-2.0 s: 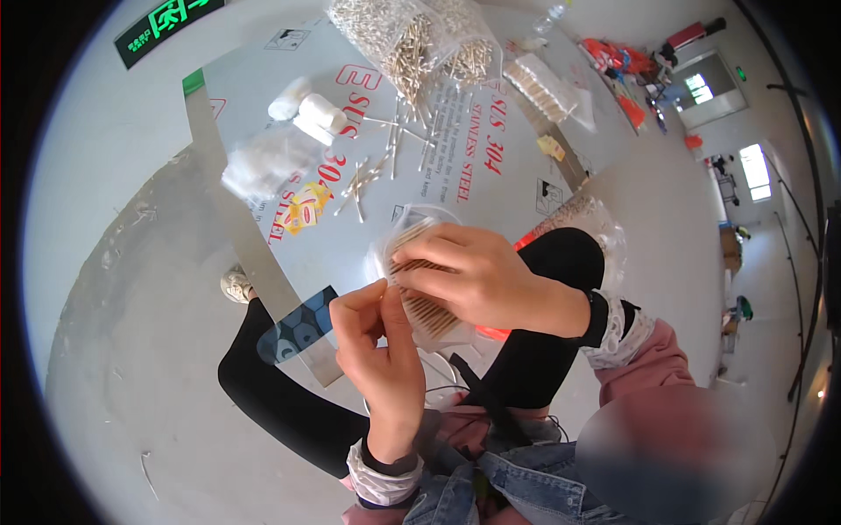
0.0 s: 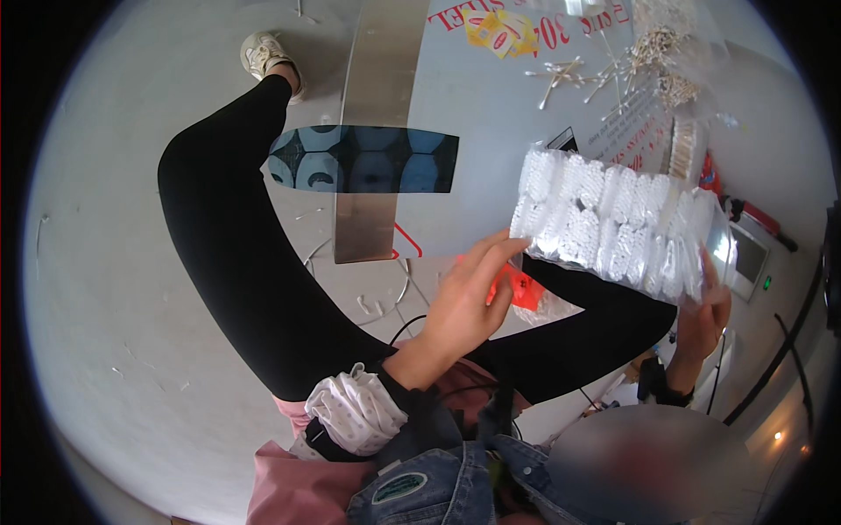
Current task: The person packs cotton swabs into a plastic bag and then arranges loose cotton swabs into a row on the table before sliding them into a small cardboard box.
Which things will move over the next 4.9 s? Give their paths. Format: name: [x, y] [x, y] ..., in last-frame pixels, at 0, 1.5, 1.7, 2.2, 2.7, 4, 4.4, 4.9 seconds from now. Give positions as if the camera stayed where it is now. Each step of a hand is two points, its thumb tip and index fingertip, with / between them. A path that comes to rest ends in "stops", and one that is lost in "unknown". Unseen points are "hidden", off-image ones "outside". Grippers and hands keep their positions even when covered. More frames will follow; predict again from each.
large clear bag of packed cotton swabs: [618, 226] [614, 232] [612, 234] [611, 235] [611, 239] [610, 239] [613, 237] [627, 210]
left hand: [504, 275]/[520, 240] [519, 293]/[573, 257] [516, 293]/[570, 262] [519, 291]/[570, 264] [543, 306]/[602, 274] [563, 321]/[633, 291] [524, 291]/[546, 257] [546, 283]/[546, 262]
right hand: [703, 306]/[698, 305] [688, 329]/[681, 299] [685, 332]/[680, 307] [684, 333]/[679, 315] [678, 334]/[673, 326] [671, 336]/[667, 333] [672, 327]/[674, 324] [701, 295]/[696, 294]

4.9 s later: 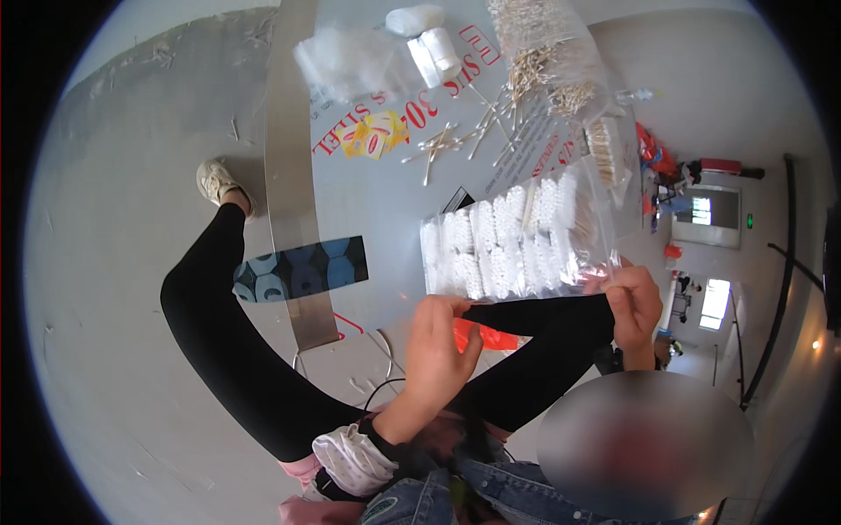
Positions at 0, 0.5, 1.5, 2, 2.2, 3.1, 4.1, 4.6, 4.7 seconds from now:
large clear bag of packed cotton swabs: [518, 241] [526, 271] [596, 215] [590, 164] [596, 164] stops
small clear plastic bag: hidden hidden hidden hidden hidden hidden [437, 101] [335, 357] [322, 375]
bunch of loose cotton swabs: [436, 146] [436, 146] [436, 146] [436, 146] [436, 146] [425, 150] [461, 149] stops
left hand: [473, 326]/[461, 310] [490, 322]/[485, 313] [531, 302]/[532, 277] [493, 314]/[493, 296] [489, 313]/[489, 296] [369, 244]/[368, 230] [426, 100]/[419, 98] [349, 397]/[331, 384] [351, 408]/[335, 392]
right hand: [609, 286]/[606, 287] [598, 326]/[600, 322] [673, 203]/[667, 208] [633, 146]/[635, 148] [636, 149]/[634, 148] [429, 159]/[436, 139] [460, 190]/[468, 168] [366, 382]/[384, 382] [356, 407]/[372, 405]

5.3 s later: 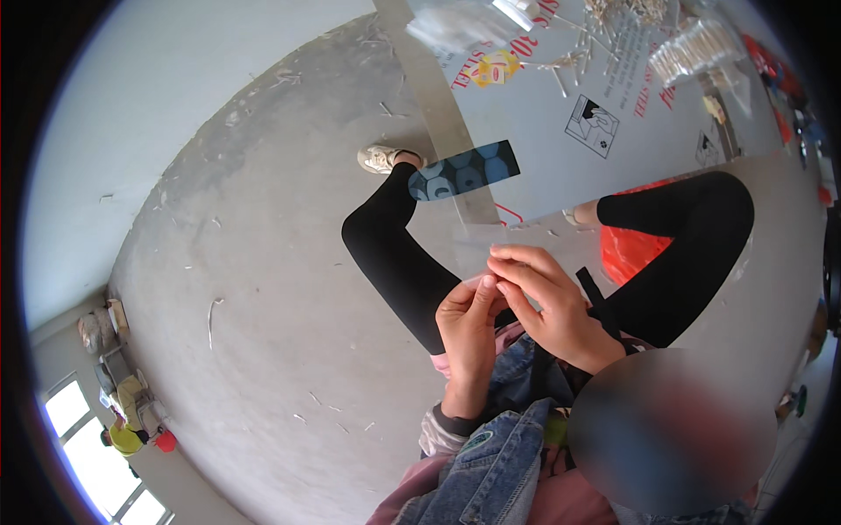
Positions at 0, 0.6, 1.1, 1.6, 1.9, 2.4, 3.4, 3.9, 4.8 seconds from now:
small clear plastic bag: [476, 253] [488, 271] [468, 247] [443, 255] [437, 252] [424, 241] [397, 195] [401, 180] [430, 168]
bunch of loose cotton swabs: [568, 63] [568, 63] [568, 63] [568, 63] [568, 63] [568, 63] [568, 63] [562, 72] [556, 119]
left hand: [482, 280]/[496, 271] [489, 276]/[493, 280] [472, 266]/[470, 279] [462, 281]/[446, 213] [462, 278]/[452, 223] [438, 256]/[428, 226] [431, 186]/[434, 140] [437, 210]/[436, 144] [529, 101]/[523, 95]
right hand: [506, 281]/[495, 261] [503, 287]/[495, 273] [495, 237]/[494, 235] [467, 256]/[444, 249] [461, 246]/[442, 240] [441, 234]/[430, 226] [522, 127]/[515, 103] [578, 83]/[554, 54] [575, 72]/[575, 67]

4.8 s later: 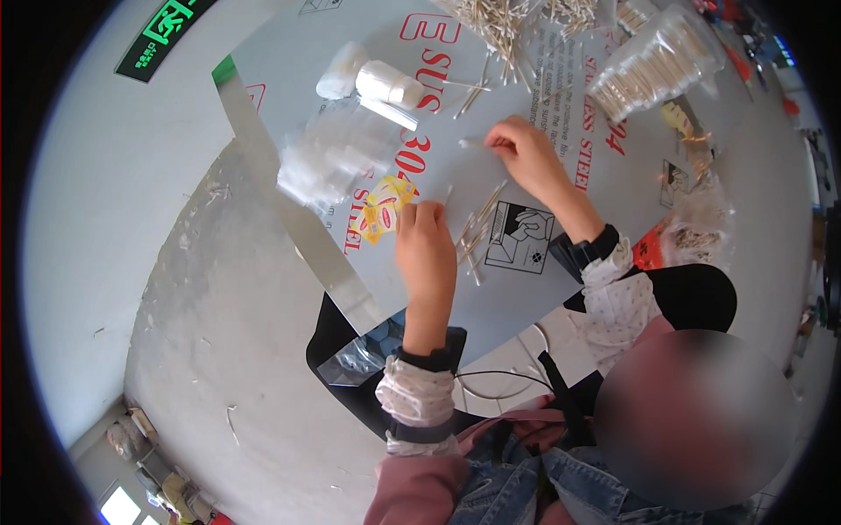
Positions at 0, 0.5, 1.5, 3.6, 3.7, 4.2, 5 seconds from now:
bunch of loose cotton swabs: [478, 228] [485, 231] [473, 240] [477, 252] [472, 257] [458, 266] [463, 277]
a few loose cotton swabs: [469, 92] [469, 92] [469, 92] [469, 92] [469, 92] [469, 92] [451, 130]
left hand: [441, 216]/[432, 211] [474, 267]/[464, 248] [460, 254]/[456, 247] [486, 279]/[458, 241] [479, 278]/[451, 243] [436, 278]/[406, 243] [477, 304]/[466, 263]
right hand: [493, 147]/[492, 140] [599, 186]/[586, 165] [484, 228]/[476, 229] [489, 240]/[474, 217] [480, 250]/[467, 226] [486, 244]/[470, 222] [481, 123]/[469, 118]

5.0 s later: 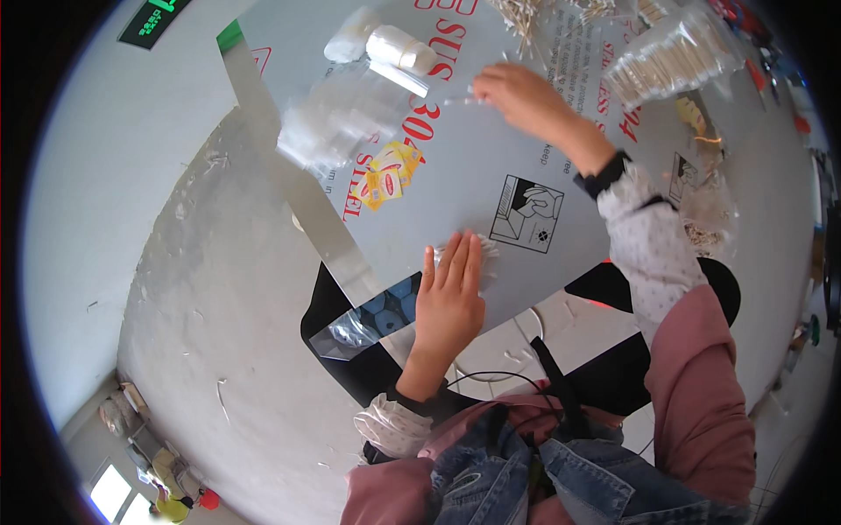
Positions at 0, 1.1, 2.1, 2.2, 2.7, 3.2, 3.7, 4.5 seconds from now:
bunch of loose cotton swabs: [465, 252] [468, 242] [458, 228] [461, 225] [462, 232] [466, 231] [468, 235] [456, 244]
left hand: [477, 281]/[469, 237] [517, 258]/[472, 216] [512, 242]/[459, 199] [511, 243]/[463, 198] [467, 276]/[430, 232] [503, 240]/[465, 198] [512, 253]/[467, 212] [413, 246]/[387, 214]
right hand: [492, 98]/[481, 91] [524, 204]/[515, 182] [522, 214]/[515, 192] [512, 222]/[512, 200] [535, 246]/[534, 244] [528, 235]/[528, 224] [526, 221]/[529, 206] [482, 206]/[467, 184]

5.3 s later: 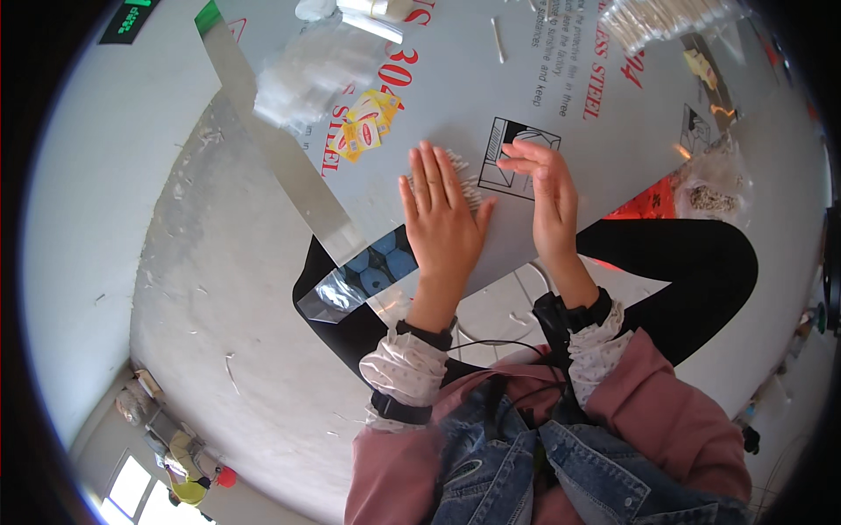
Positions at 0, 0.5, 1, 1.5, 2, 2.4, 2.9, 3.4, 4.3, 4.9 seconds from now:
bunch of loose cotton swabs: [447, 184] [427, 148] [432, 149] [443, 173] [448, 175] [443, 185] [443, 185] [443, 185] [442, 202] [447, 199]
single cotton swab: hidden hidden hidden [465, 166] [511, 159] hidden hidden hidden hidden hidden
left hand: [493, 193]/[436, 150] [473, 141]/[405, 110] [475, 137]/[402, 109] [488, 172]/[422, 142] [510, 175]/[427, 141] [404, 194]/[350, 171] [360, 191]/[350, 155] [356, 196]/[350, 160] [392, 231]/[379, 184] [459, 223]/[430, 178]
right hand: [538, 164]/[515, 143] [523, 167]/[504, 150] [532, 165]/[514, 150] [489, 168]/[487, 165] [551, 157]/[554, 147] [694, 206]/[696, 199] [503, 149]/[484, 118] [479, 128]/[456, 108] [495, 178]/[465, 142] [505, 215]/[489, 214]

